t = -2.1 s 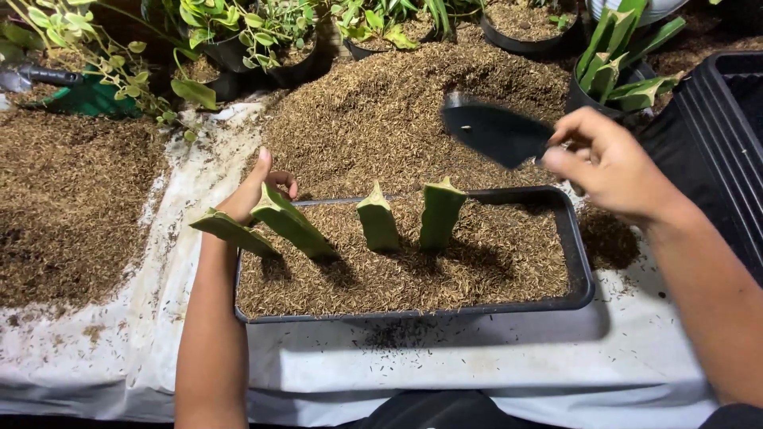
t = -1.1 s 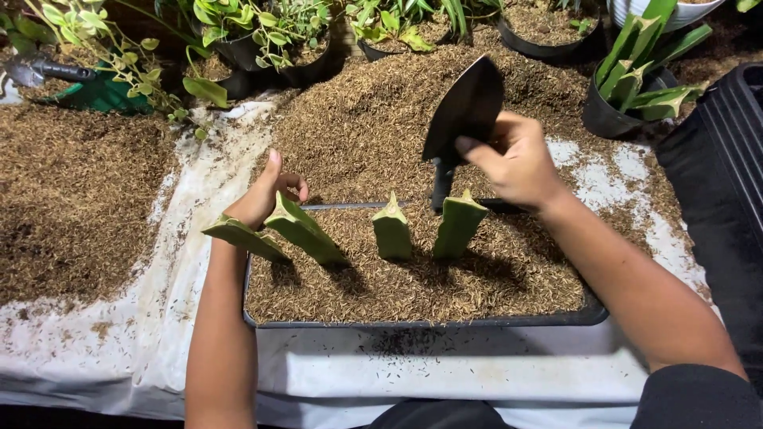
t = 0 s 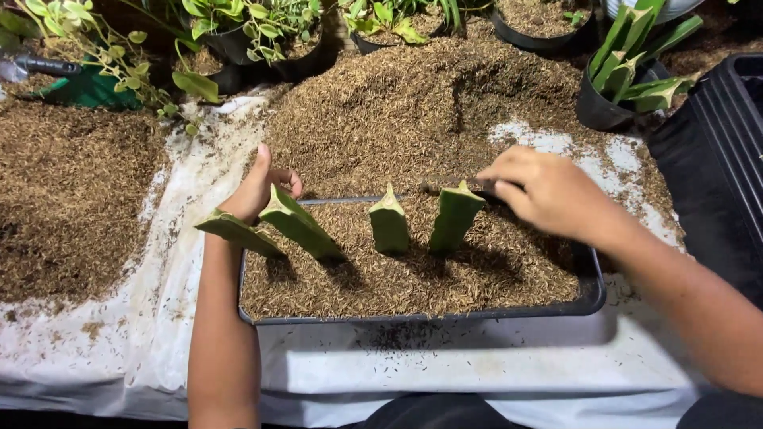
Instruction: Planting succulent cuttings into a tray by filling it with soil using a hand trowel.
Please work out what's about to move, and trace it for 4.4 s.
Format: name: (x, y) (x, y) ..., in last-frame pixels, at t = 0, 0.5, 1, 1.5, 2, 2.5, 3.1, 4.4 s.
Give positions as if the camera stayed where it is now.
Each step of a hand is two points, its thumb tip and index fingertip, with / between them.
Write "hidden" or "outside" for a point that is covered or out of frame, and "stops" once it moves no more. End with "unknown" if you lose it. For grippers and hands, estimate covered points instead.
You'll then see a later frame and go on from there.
black hand trowel: (479, 186) (506, 175) (613, 185) (522, 158) (577, 152) (610, 226) (540, 268) (581, 273)
left hand: (259, 140)/(298, 191) (265, 143)/(298, 200) (264, 141)/(297, 196) (266, 137)/(301, 189) (268, 142)/(296, 201) (279, 135)/(315, 194) (284, 136)/(316, 198) (288, 140)/(307, 201)
right hand: (495, 180)/(483, 179) (532, 177)/(519, 178) (632, 200)/(632, 189) (530, 167)/(527, 155) (603, 173)/(591, 155) (643, 242)/(620, 226) (575, 282)/(562, 269) (631, 282)/(615, 266)

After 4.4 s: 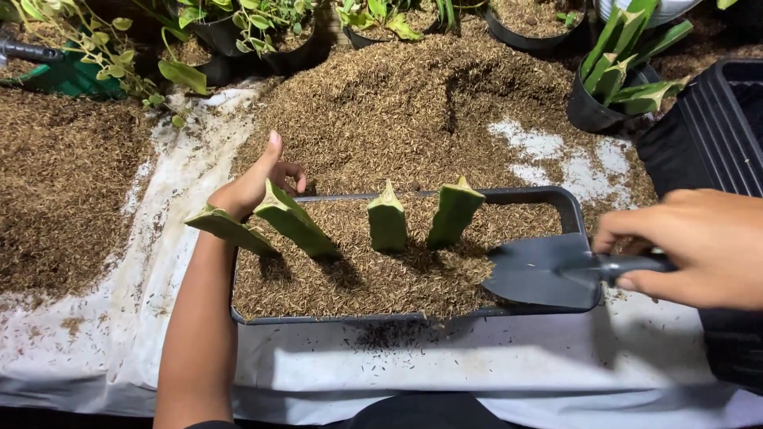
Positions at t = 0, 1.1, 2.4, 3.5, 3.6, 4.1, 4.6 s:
black hand trowel: (570, 271) (475, 289) (564, 143) (494, 126) (501, 102) (434, 166) (421, 192)
right hand: (619, 280)/(604, 265) (519, 296)/(485, 282) (584, 155)/(585, 153) (536, 133)/(515, 114) (539, 129)/(516, 116) (440, 137)/(439, 133) (414, 149)/(421, 155)

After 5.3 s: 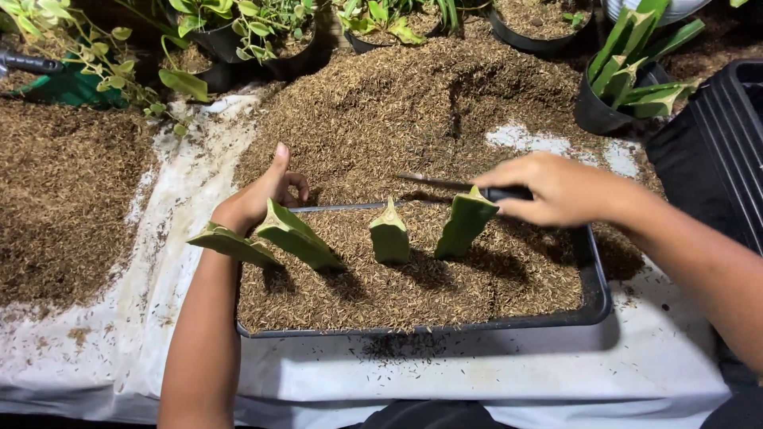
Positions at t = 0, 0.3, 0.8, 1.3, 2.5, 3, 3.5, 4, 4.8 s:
black hand trowel: (471, 188) (491, 214) (554, 130) (517, 131) (371, 197) (367, 211) (469, 169) (497, 198) (507, 128)
right hand: (499, 203)/(473, 187) (500, 223)/(489, 228) (586, 141)/(565, 136) (545, 149)/(528, 127) (371, 161)/(368, 164) (359, 164)/(365, 176) (493, 189)/(463, 169) (529, 217)/(497, 200) (533, 149)/(516, 132)

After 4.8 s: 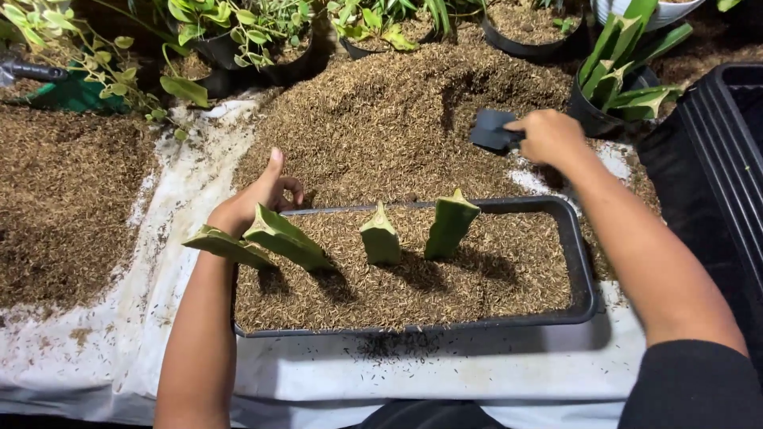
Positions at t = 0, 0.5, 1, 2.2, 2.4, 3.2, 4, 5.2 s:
black hand trowel: (500, 131) (535, 163) (554, 239) (531, 280) (512, 291) (449, 299) (596, 222) (578, 236)
rectangular black planter tray: (414, 267) (414, 267) (414, 267) (414, 267) (414, 267) (414, 267) (414, 267) (376, 275)
left hand: (275, 150)/(302, 204) (279, 151)/(300, 209) (280, 150)/(300, 209) (279, 153)/(298, 212) (278, 152)/(296, 213) (278, 151)/(295, 212) (278, 153)/(297, 212) (233, 156)/(264, 214)
right hand: (524, 151)/(509, 135) (568, 184)/(543, 161) (622, 244)/(566, 225) (575, 296)/(541, 275) (554, 303)/(523, 286) (503, 309)/(465, 293) (627, 251)/(610, 219) (534, 231)/(518, 204)

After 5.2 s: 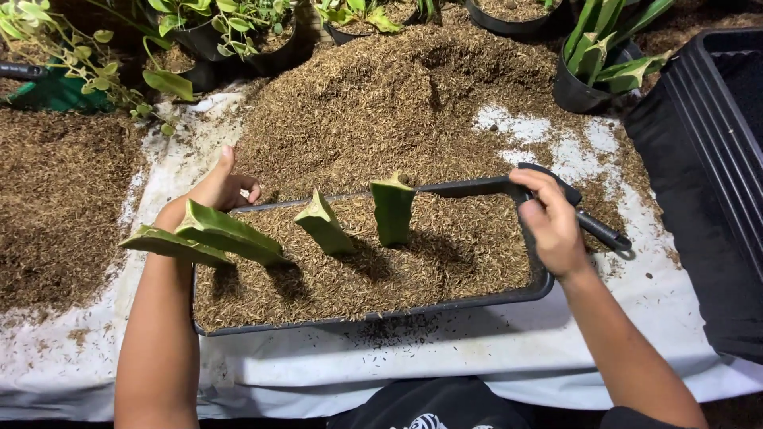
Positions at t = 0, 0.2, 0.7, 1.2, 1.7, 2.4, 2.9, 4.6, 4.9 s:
green three-sided cactus cutting: (624, 75) (624, 75) (624, 75) (624, 75) (624, 75) (624, 75) (624, 75) (716, 47) (649, 94)
left hand: (222, 145)/(257, 203) (224, 146)/(259, 203) (219, 144)/(260, 203) (223, 143)/(260, 202) (220, 144)/(261, 203) (222, 144)/(261, 199) (221, 145)/(262, 203) (158, 332)/(122, 342) (402, 327)/(404, 316)
right hand: (526, 202)/(508, 178) (481, 250)/(466, 249) (468, 254)/(457, 250) (466, 250)/(464, 247) (464, 253)/(464, 251) (459, 256)/(456, 254) (463, 254)/(462, 252) outside (730, 50)/outside

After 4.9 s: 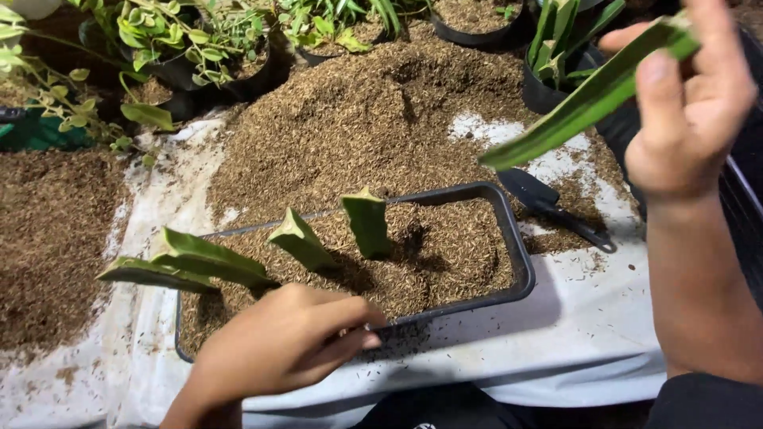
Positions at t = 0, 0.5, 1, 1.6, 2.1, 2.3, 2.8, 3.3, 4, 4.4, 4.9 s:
black hand trowel: (548, 206) (548, 206) (548, 206) (542, 201) (605, 204) (572, 223) (504, 181) (529, 159) (508, 176) (488, 186) (485, 191)
green three-sided cactus cutting: (590, 98) (424, 214) (422, 216) (421, 215) (418, 216) (419, 217) (427, 222) (429, 222) (428, 224) (425, 226) (432, 227)
left hand: (373, 341)/(377, 329) (397, 278)/(398, 244) (413, 247)/(410, 236) (411, 242)/(408, 244) (410, 245)/(407, 250) (412, 247)/(408, 250) (410, 253)/(413, 248) (410, 250)/(416, 237) (409, 249)/(413, 238) (405, 251)/(411, 241) (415, 248)/(419, 231)
right hand: (652, 53)/outside (432, 198)/(409, 149) (431, 214)/(404, 160) (552, 214)/(572, 205) (615, 234)/(627, 216) (592, 249)/(595, 230) (515, 197)/(503, 178) (561, 149)/(559, 148) (535, 141)/(533, 146) (509, 154)/(514, 150) (508, 174)/(510, 167)

